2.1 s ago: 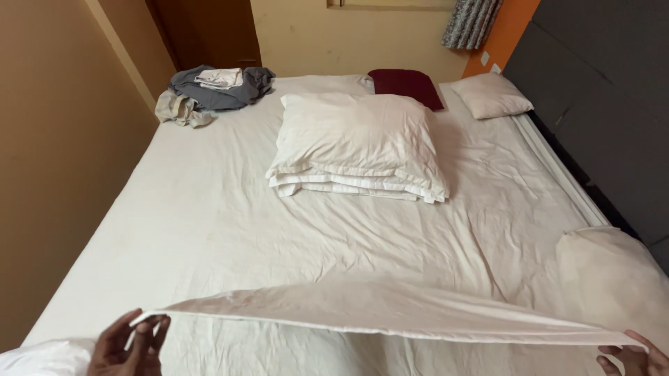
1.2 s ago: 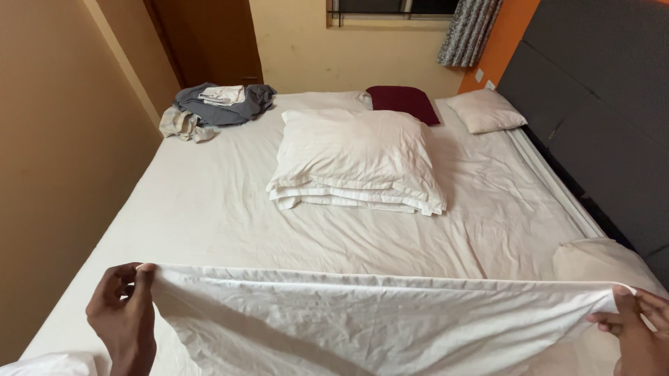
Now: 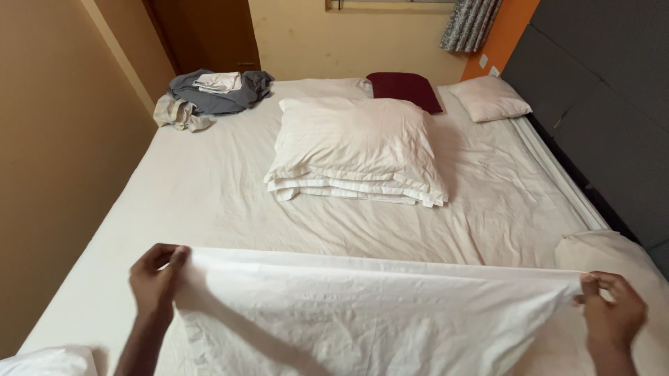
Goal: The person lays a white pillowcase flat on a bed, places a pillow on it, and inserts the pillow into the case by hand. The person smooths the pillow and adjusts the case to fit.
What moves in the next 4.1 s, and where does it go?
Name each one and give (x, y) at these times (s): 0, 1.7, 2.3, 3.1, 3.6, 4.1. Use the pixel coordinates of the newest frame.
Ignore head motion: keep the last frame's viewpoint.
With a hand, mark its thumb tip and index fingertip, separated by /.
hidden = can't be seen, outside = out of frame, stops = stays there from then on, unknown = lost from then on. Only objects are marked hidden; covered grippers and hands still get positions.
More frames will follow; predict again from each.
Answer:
white pillowcase: (371, 319) (385, 320) (367, 302) (362, 274) (358, 308) (361, 301)
left hand: (182, 250)/(182, 250) (182, 272)/(178, 282) (240, 242)/(240, 245) (249, 217)/(250, 218) (240, 340)/(227, 346) outside

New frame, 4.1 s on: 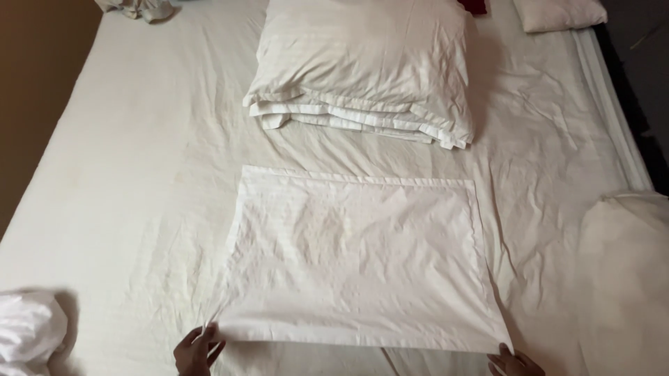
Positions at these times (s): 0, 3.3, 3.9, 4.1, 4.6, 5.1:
white pillowcase: (358, 256) (354, 296) (361, 271) stops
left hand: (213, 328)/(212, 333) (209, 368)/(192, 370) (308, 300)/(325, 334) (259, 312)/(283, 334) (262, 328)/(278, 336) (229, 340)/(268, 334)
right hand: (503, 355)/(500, 360) outside (368, 308)/(350, 327) (459, 321)/(428, 328) (452, 327)/(433, 326) (504, 341)/(471, 329)

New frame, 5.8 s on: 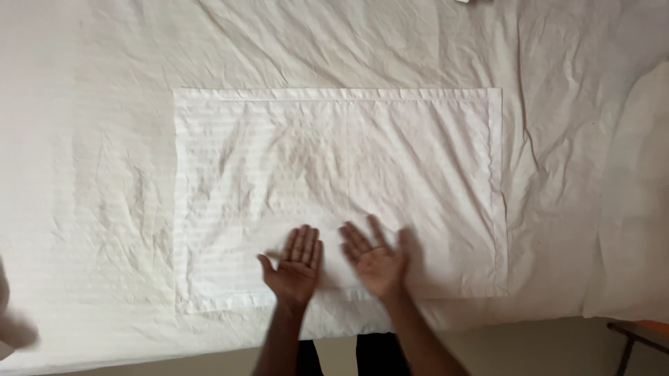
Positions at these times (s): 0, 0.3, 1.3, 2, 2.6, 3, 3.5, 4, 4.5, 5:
left hand: (256, 251)/(297, 229) (157, 259)/(198, 225) (113, 260)/(150, 223) (295, 261)/(300, 295) (254, 276)/(250, 282) (265, 254)/(294, 281) (181, 277)/(211, 271) (188, 235)/(235, 205) (216, 287)/(267, 267) (121, 313)/(173, 278)
right hand: (396, 231)/(367, 220) (540, 243)/(505, 220) (564, 250)/(541, 225) (413, 258)/(414, 296) (406, 269)/(396, 265) (413, 249)/(384, 264) (488, 259)/(457, 250) (480, 212)/(438, 198) (473, 264)/(432, 245) (522, 252)/(482, 236)

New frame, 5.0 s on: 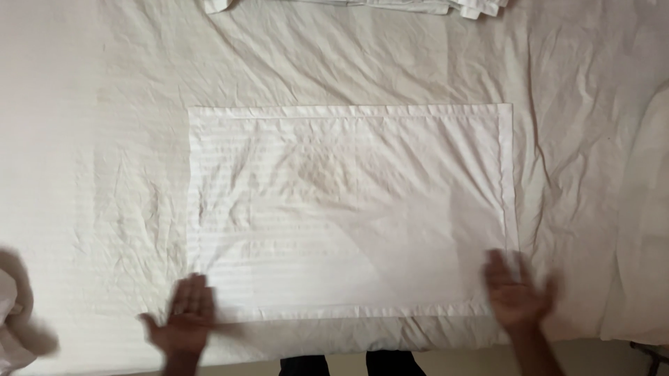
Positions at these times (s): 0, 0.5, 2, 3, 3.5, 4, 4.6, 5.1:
left hand: (142, 308)/(191, 277) (278, 245)/(323, 235) (142, 195)/(176, 171) (167, 141)/(202, 125) (257, 109)/(300, 104) (162, 115)/(194, 102) (123, 157)/(156, 137) (278, 213)/(307, 200)
right hand: (537, 268)/(497, 249) (418, 240)/(392, 229) (585, 206)/(557, 187) (567, 167)/(547, 140) (450, 110)/(417, 94) (516, 121)/(490, 102) (563, 162)/(540, 139) (383, 207)/(358, 191)

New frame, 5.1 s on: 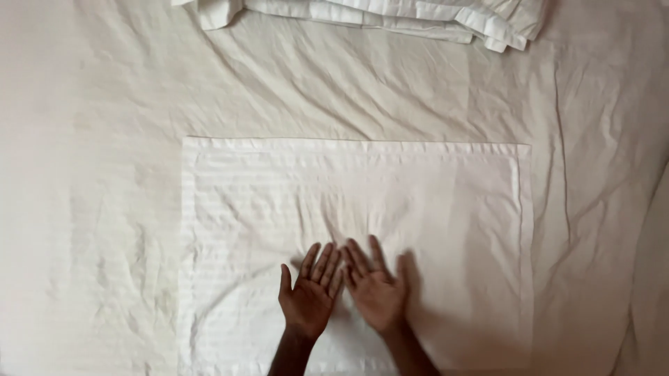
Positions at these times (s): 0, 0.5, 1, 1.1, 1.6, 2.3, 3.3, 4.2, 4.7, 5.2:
white pillowcase: (355, 259) (355, 259) (355, 259) (355, 259) (355, 259) (359, 265) (366, 294) outside outside (374, 374)
left hand: (278, 263)/(310, 244) outside/(184, 345) (283, 337)/(322, 321) (250, 350)/(290, 331) outside/(169, 366) outside outside unknown
right hand: (396, 255)/(368, 236) (604, 365)/(567, 332) (415, 340)/(388, 323) (468, 354)/(435, 330) (549, 362)/(549, 356) outside outside outside outside outside

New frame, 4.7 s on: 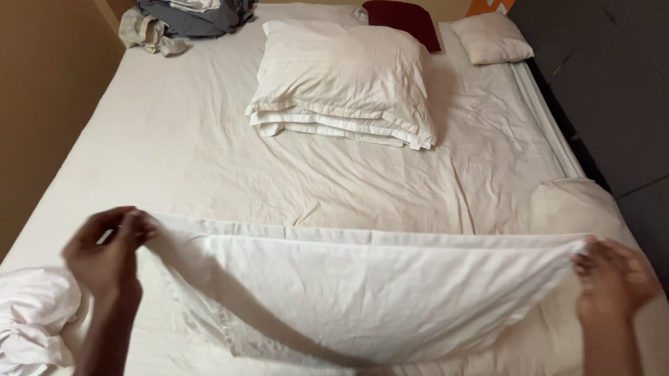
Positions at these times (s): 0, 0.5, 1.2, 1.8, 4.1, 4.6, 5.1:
white pillowcase: (361, 298) (352, 277) (341, 246) (336, 226) hidden (344, 272) (341, 266)
left hand: (131, 211)/(126, 208) (182, 197)/(180, 195) (220, 166)/(218, 165) (231, 156)/(230, 153) unknown
right hand: (598, 239)/(607, 241) (530, 228)/(538, 228) (473, 190)/(479, 190) (448, 179)/(452, 178) unknown

